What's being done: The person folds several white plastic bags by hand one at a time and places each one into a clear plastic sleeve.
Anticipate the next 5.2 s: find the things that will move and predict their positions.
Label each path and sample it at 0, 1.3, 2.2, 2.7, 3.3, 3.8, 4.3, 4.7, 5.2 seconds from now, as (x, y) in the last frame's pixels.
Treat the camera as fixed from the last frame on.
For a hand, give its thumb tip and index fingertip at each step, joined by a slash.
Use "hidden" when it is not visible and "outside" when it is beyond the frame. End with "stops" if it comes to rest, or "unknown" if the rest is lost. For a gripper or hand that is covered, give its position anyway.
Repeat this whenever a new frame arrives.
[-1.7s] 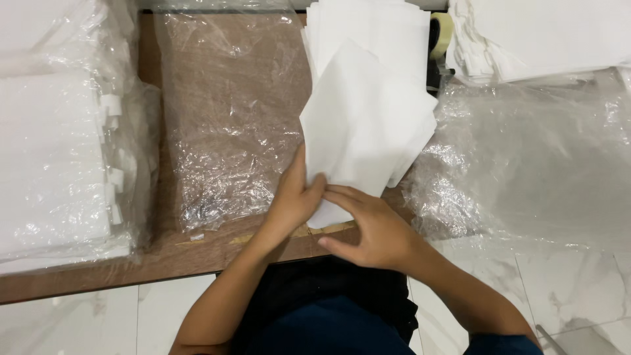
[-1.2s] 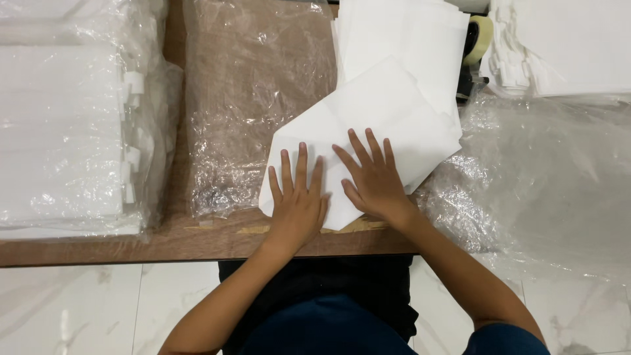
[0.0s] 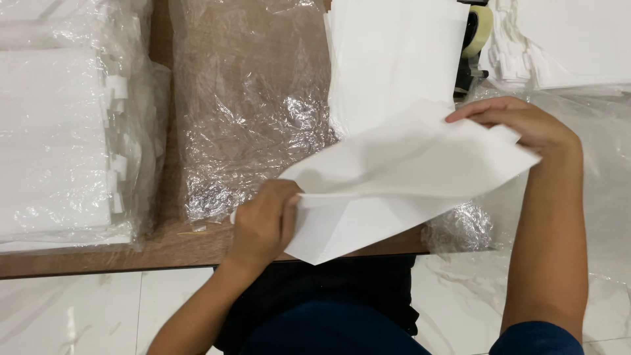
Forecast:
white plastic bag: (380, 179) (357, 172) (339, 177) (346, 168) (337, 167) (319, 228) (397, 224) (386, 229) (410, 221)
clear plastic sleeve: (252, 104) (252, 104) (252, 104) (252, 104) (252, 104) (252, 104) (252, 104) (234, 128) (245, 125)
left hand: (290, 197)/(295, 192) (318, 238)/(309, 186) (278, 197)/(274, 195) (263, 181)/(259, 178) (270, 177)/(249, 166) (287, 239)/(282, 233) (252, 205)/(253, 204) (258, 203)/(257, 205) (265, 200)/(269, 194)
right hand: (476, 115)/(451, 122) (377, 154)/(372, 125) (392, 204)/(386, 185) (377, 171)/(360, 160) (364, 156)/(357, 134) (365, 245)/(346, 226) (417, 242)/(412, 219) (420, 260)/(405, 231) (442, 257)/(429, 224)

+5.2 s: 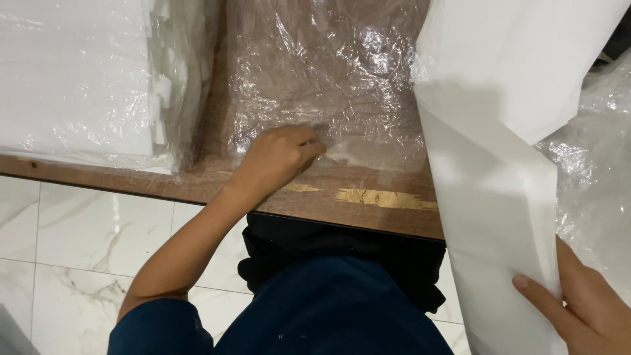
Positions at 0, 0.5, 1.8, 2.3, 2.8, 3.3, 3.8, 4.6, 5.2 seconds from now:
white plastic bag: (495, 222) (379, 281) (334, 169) (335, 110) (322, 35) outside (334, 3) stops
white plastic bag: (508, 39) (508, 39) (508, 39) (508, 39) (508, 39) (508, 39) (508, 39) (554, 22) (492, 127)
clear plastic sleeve: (325, 64) (341, 53) (352, 15) (347, 33) (339, 31) (332, 22) (346, 17) (343, 40) (331, 38)
left hand: (316, 153)/(321, 148) (321, 134)/(327, 135) (333, 134)/(334, 129) (333, 144)/(335, 140) (328, 149)/(332, 144) (324, 146)/(324, 139) (317, 144)/(320, 131) (355, 146)/(365, 117) (402, 197)/(415, 211)
right hand: (522, 271)/(511, 226) (373, 278)/(380, 259) (380, 198)/(372, 158) (336, 231)/(319, 188) (339, 179)/(326, 159) (310, 166)/(319, 167) (348, 248)/(323, 223) (559, 127)/(559, 111) (390, 254)/(420, 215)

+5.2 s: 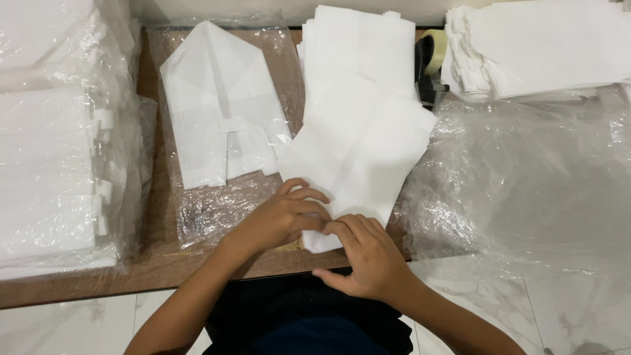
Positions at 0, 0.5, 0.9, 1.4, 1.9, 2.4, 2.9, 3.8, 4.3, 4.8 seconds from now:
white plastic bag: (355, 158) (300, 196) (301, 196) (308, 196) (333, 173) (314, 197) (316, 186) (322, 177) (311, 172) (307, 175)
left hand: (315, 225)/(324, 231) (261, 228)/(276, 206) (284, 224)/(265, 187) (272, 218)/(238, 184) (210, 196)/(205, 191) (226, 232)/(247, 222) (233, 201)/(233, 198) (303, 190)/(310, 169) (284, 194)/(284, 162) (270, 179)/(259, 143)
right hand: (313, 272)/(326, 232) (292, 246)/(285, 223) (289, 211)/(291, 179) (365, 184)/(392, 160) (439, 183)/(463, 169) (401, 225)/(375, 219) (398, 204)/(389, 201) (371, 179)/(404, 156) (334, 177)/(354, 138) (344, 176)/(365, 148)

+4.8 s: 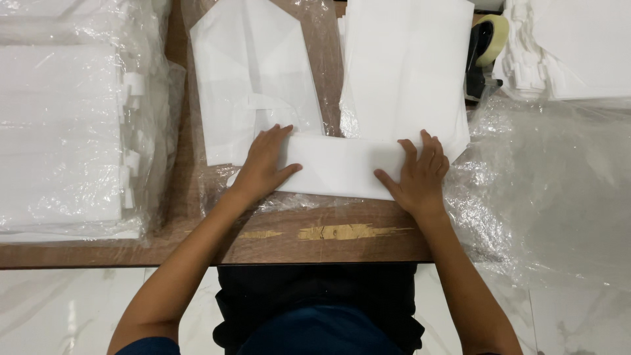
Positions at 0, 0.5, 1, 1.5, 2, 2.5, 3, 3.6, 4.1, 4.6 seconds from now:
white plastic bag: (340, 168) (340, 175) (354, 206) (451, 199) (349, 271) (295, 263) (288, 263) (310, 271) (332, 240) (320, 227)
clear plastic sleeve: (264, 99) (264, 99) (264, 99) (270, 110) (270, 107) (274, 99) (275, 107) (267, 107) stops
left hand: (300, 167)/(291, 128) (301, 170)/(290, 126) (317, 222)/(325, 216) (274, 205)/(272, 203) (262, 175)/(265, 175) (269, 196)/(270, 192) (267, 193)/(268, 191) (234, 146)/(244, 142) (227, 153)/(229, 156) (239, 164)/(244, 156)
right hand: (377, 171)/(403, 144) (384, 176)/(411, 164) (399, 214)/(385, 195) (461, 243)/(471, 201) (398, 327)/(371, 284) (306, 255)/(309, 243) (303, 248)/(301, 233) (331, 258)/(327, 242) (378, 278)/(360, 233) (349, 277)/(324, 249)

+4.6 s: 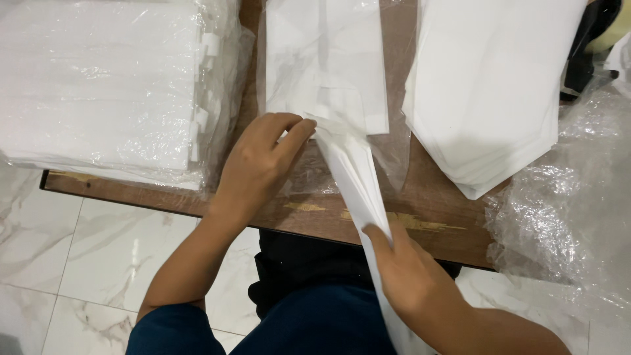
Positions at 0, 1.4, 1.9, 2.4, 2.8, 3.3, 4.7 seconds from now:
white plastic bag: (367, 207) (334, 133) (332, 121) (330, 99) (326, 88) (323, 74) (317, 56)
left hand: (299, 129)/(306, 121) (293, 209)/(273, 182) (299, 233)/(316, 191) (301, 212)/(292, 180) (329, 220)/(294, 183) (332, 204)/(320, 174) (320, 197)/(301, 170)
right hand: (390, 262)/(367, 230) (371, 162)/(388, 129) (366, 199)/(368, 153) (400, 193)/(392, 181) (376, 182)/(375, 175) (371, 183)/(367, 166) (424, 198)/(412, 184)

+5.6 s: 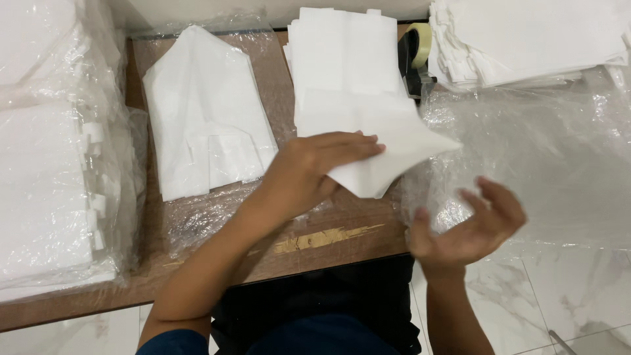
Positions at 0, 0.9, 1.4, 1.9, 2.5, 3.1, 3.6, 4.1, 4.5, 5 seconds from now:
white plastic bag: (370, 138) (325, 204) (317, 208) (320, 207) (320, 219) (326, 235) (321, 236) (321, 235) (325, 234) (319, 223)
left hand: (348, 167)/(377, 148) (300, 232)/(299, 203) (280, 215)/(259, 184) (266, 200)/(254, 165) (255, 198)/(264, 194) (293, 284)/(292, 241) (303, 248)/(303, 211) (291, 245)/(253, 199) (289, 271)/(299, 236) (288, 234)/(288, 223)
right hand: (424, 201)/(464, 192) (379, 204)/(372, 183) (340, 210)/(337, 184) (360, 199)/(360, 190) (352, 204)/(331, 161) (345, 258)/(341, 224) (333, 240)/(324, 207) (349, 228)/(375, 191) (351, 229)/(352, 204) (354, 238)/(334, 219)

